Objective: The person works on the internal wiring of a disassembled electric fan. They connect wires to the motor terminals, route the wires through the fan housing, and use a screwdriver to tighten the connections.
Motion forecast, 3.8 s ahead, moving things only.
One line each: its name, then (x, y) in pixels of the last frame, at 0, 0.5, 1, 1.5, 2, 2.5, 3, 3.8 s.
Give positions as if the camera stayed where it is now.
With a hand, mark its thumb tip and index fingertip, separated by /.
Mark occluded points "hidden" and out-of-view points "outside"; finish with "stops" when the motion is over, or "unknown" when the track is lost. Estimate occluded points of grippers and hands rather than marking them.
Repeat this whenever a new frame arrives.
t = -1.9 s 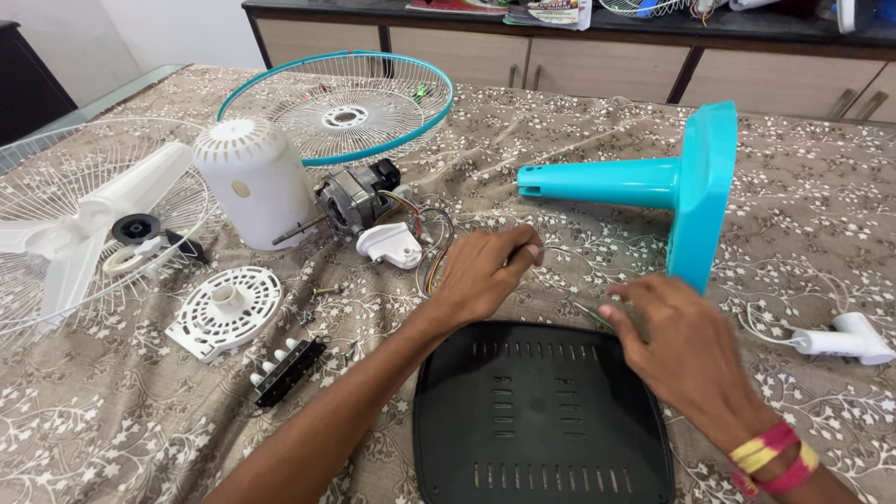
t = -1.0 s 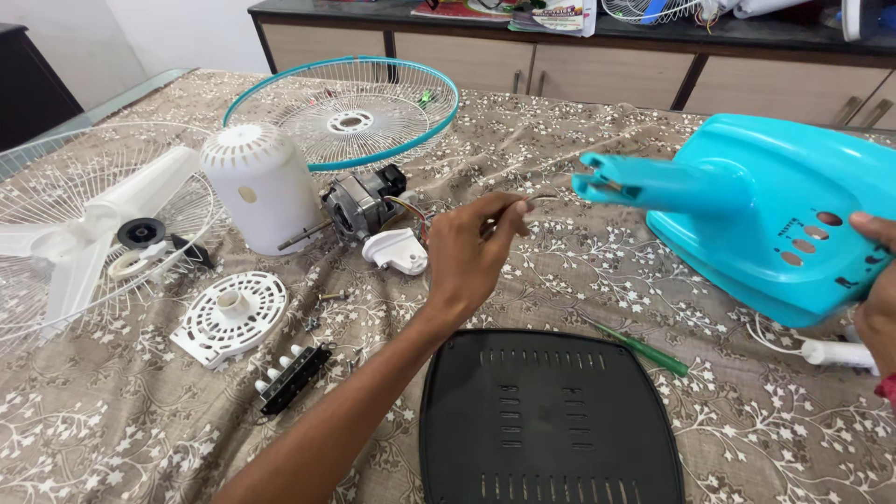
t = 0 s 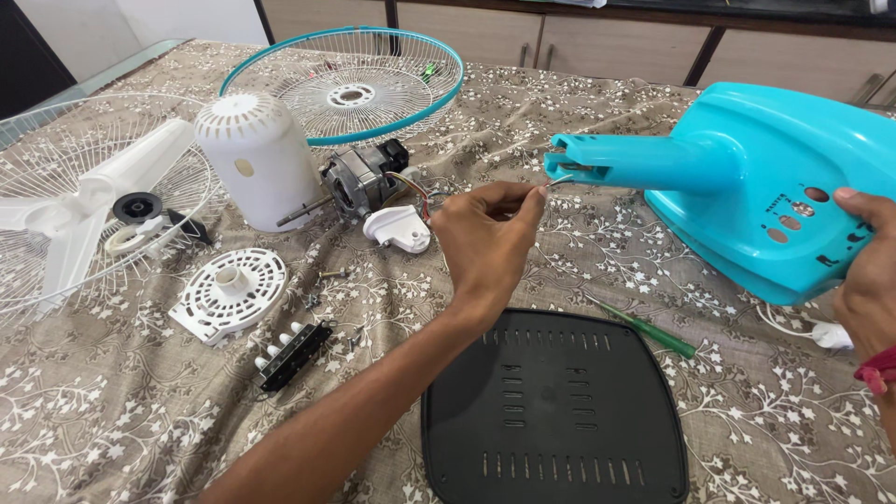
turquoise fan base with neck: (749, 179) (730, 177) (731, 177) (721, 180) (724, 177) (716, 177) (715, 177) (702, 178)
left hand: (536, 192)/(533, 186) (518, 195)/(516, 192) (518, 191)/(516, 182) (523, 204)/(518, 202) (537, 210)/(532, 208) (509, 190)/(504, 190) (529, 208)/(525, 208) (515, 221)/(519, 205)
right hand: (844, 196)/(826, 187) (807, 203)/(803, 194) (816, 199)/(795, 191) (797, 200)/(801, 191) (809, 197)/(794, 190) (800, 198)/(790, 191) (797, 197)/(787, 190) (774, 198)/(806, 177)

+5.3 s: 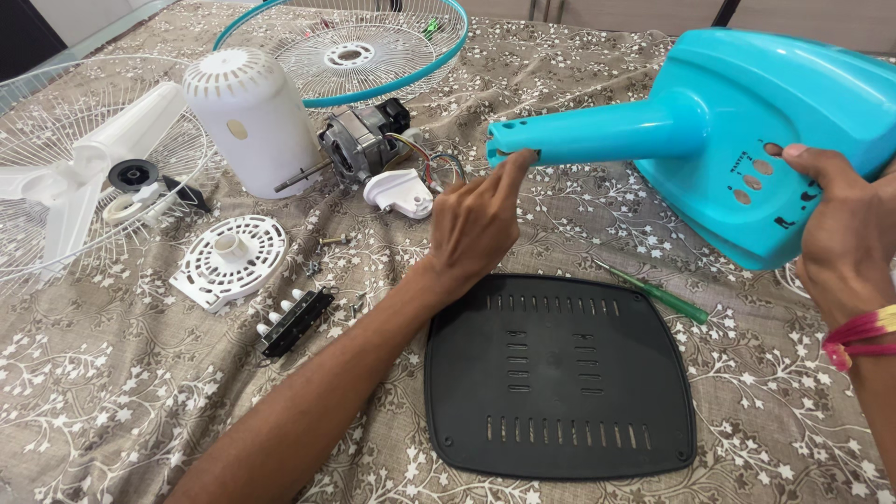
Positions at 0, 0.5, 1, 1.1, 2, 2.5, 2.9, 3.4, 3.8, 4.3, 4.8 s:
turquoise fan base with neck: (717, 136) (706, 133) (701, 133) (701, 134) (703, 132) (708, 132) (703, 133) (702, 134) (694, 132) (700, 132) (691, 128)
bundle of coloured motor wires: (442, 167) (432, 165) (471, 202) (473, 194) (437, 158) (428, 153) (430, 155) (437, 156) (441, 159) (439, 154) (444, 147)
left hand: (500, 176)/(522, 157) (502, 161)/(479, 138) (493, 185)/(455, 157) (493, 194)/(465, 175) (487, 186)/(468, 189) (473, 173)/(467, 169) (479, 186)/(460, 173) (472, 200)/(469, 190) (493, 199)/(482, 201) (474, 196)/(467, 196) (468, 175)/(467, 170)
right hand: (794, 157)/(840, 119) (774, 168)/(834, 113) (763, 166)/(814, 119) (767, 168)/(816, 120) (752, 169)/(805, 124) (753, 169)/(807, 126) (745, 170)/(793, 133) (739, 178)/(794, 151) (731, 177)/(780, 167) (735, 173)/(782, 165) (724, 174)/(770, 162)

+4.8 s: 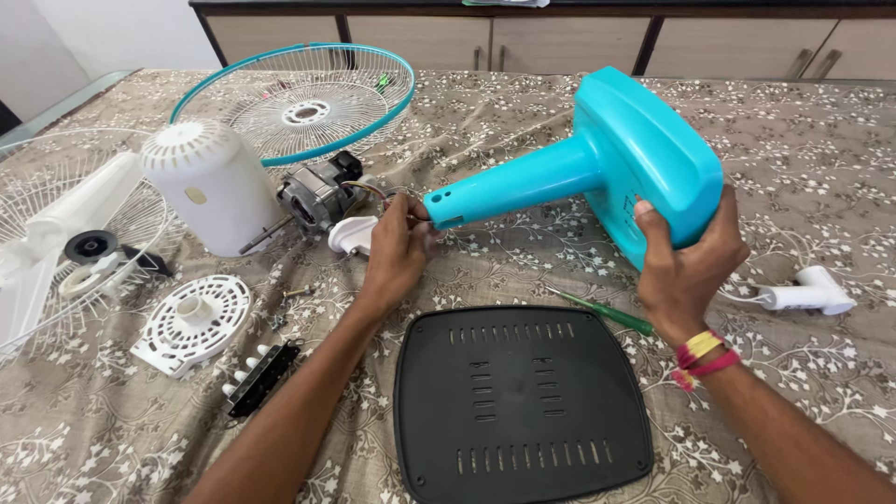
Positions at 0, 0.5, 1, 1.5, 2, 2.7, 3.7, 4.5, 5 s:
turquoise fan base with neck: (613, 168) (588, 171) (593, 167) (591, 168) (580, 169) (580, 169) (568, 180) (579, 175) (570, 183)
bundle of coloured motor wires: (399, 196) (400, 205) (397, 198) (393, 207) (407, 213) (401, 206) (408, 213) (386, 200) (373, 212)
left hand: (424, 220)/(423, 215) (403, 231)/(406, 218) (405, 237)/(403, 216) (432, 229)/(417, 239) (409, 238)/(394, 183) (404, 231)/(398, 217) (404, 215)/(393, 202) (385, 205)/(385, 201) (305, 169)/(306, 165)
right hand: (645, 206)/(682, 194) (609, 220)/(650, 225) (606, 218)/(651, 224) (602, 219)/(648, 231) (583, 233)/(627, 239) (583, 235)/(628, 235) (622, 173)/(621, 151) (652, 197)/(649, 183) (626, 231)/(604, 228)

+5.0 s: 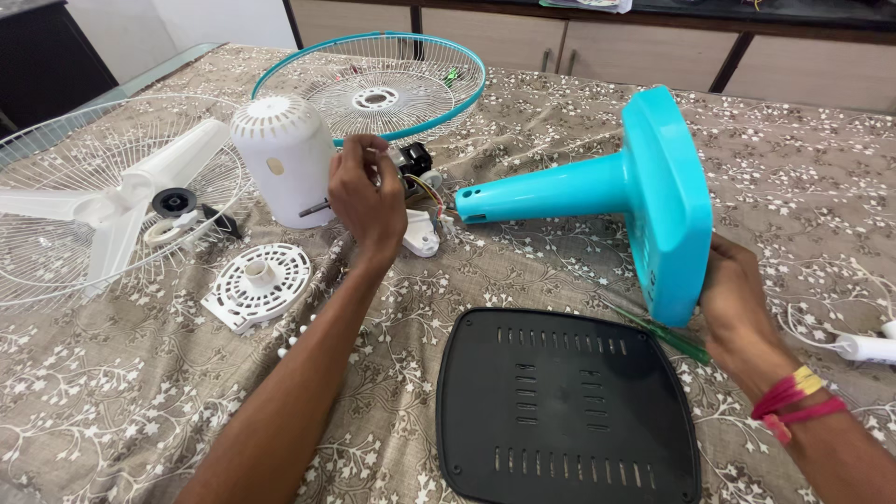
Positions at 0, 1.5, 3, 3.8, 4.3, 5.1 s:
turquoise fan base with neck: (640, 193) (536, 228) (523, 221) stops
bundle of coloured motor wires: (437, 200) (588, 232) (546, 257) (554, 261) (551, 262) (539, 259)
left hand: (383, 151)/(384, 148) (459, 182)/(464, 140) (543, 311)/(524, 270) (553, 316)/(544, 323) (557, 327)/(554, 322) (547, 295)/(529, 286)
right hand: (696, 248)/(671, 243) (629, 250)/(613, 274) (547, 299)/(538, 292) (566, 267)/(549, 279) (591, 254)/(562, 290) (568, 248)/(566, 241)

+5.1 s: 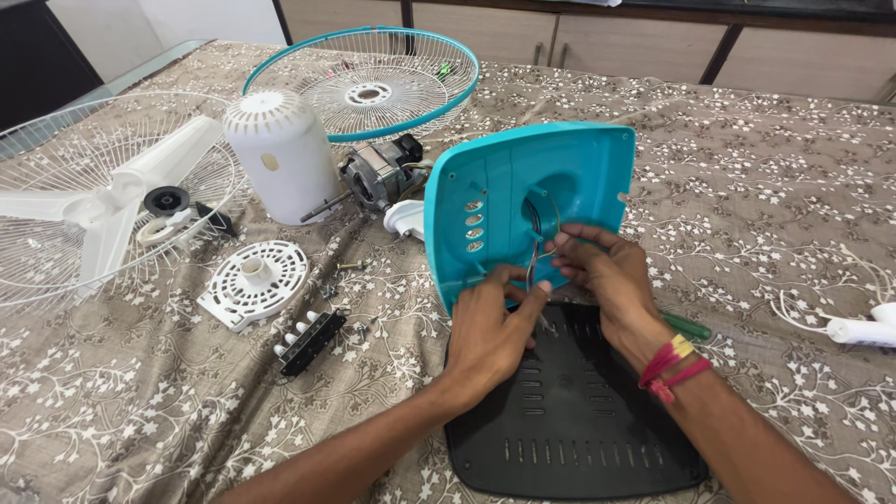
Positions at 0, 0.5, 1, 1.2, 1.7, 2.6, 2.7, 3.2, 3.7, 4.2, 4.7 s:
left hand: (545, 287)/(527, 279) (522, 298)/(531, 276) (530, 283)/(540, 292) (534, 285)/(539, 288) (533, 276)/(544, 287) (542, 280)/(550, 292) (545, 283)/(552, 293) (546, 281)/(546, 290) (543, 280)/(546, 283) (541, 277)/(544, 283) (545, 283)/(543, 286)
right hand: (565, 240)/(562, 234) (538, 245)/(552, 235) (546, 277)/(557, 271) (548, 295)/(556, 293) (548, 313)/(548, 320) (554, 316)/(543, 325) (551, 318)/(541, 327) (558, 312)/(551, 301) (561, 307)/(569, 295) (563, 300)/(579, 292) (565, 296)/(576, 289)

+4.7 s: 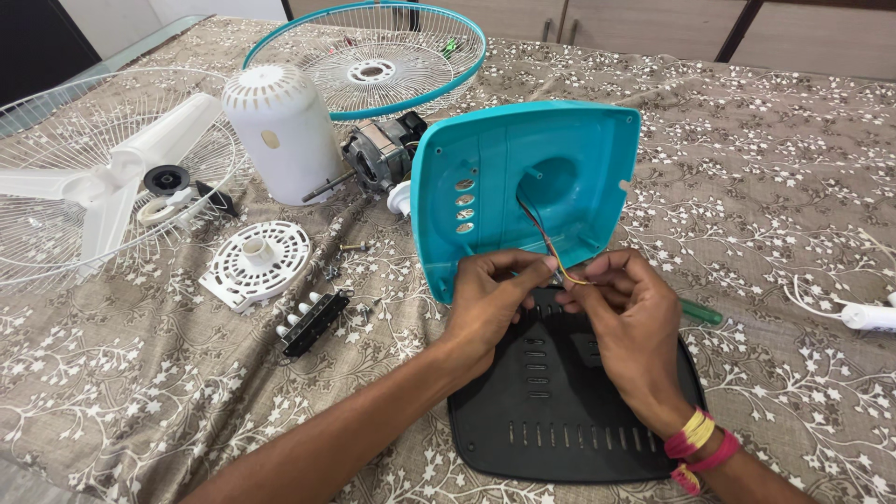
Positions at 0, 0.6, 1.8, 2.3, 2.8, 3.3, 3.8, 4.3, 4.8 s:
left hand: (553, 267)/(551, 270) (553, 277)/(554, 268) (557, 282)/(554, 273) (548, 261)/(557, 259) (564, 259)/(572, 262) (552, 224)/(566, 229) (549, 211)/(559, 215) (554, 268)/(562, 265) (549, 284)/(552, 276)
right hand: (574, 281)/(586, 274) (576, 280)/(565, 281) (568, 280)/(552, 298) (566, 279)/(559, 307) (573, 277)/(565, 309) (568, 283)/(557, 317) (571, 283)/(562, 317) (573, 286)/(555, 314) (600, 254)/(596, 285)

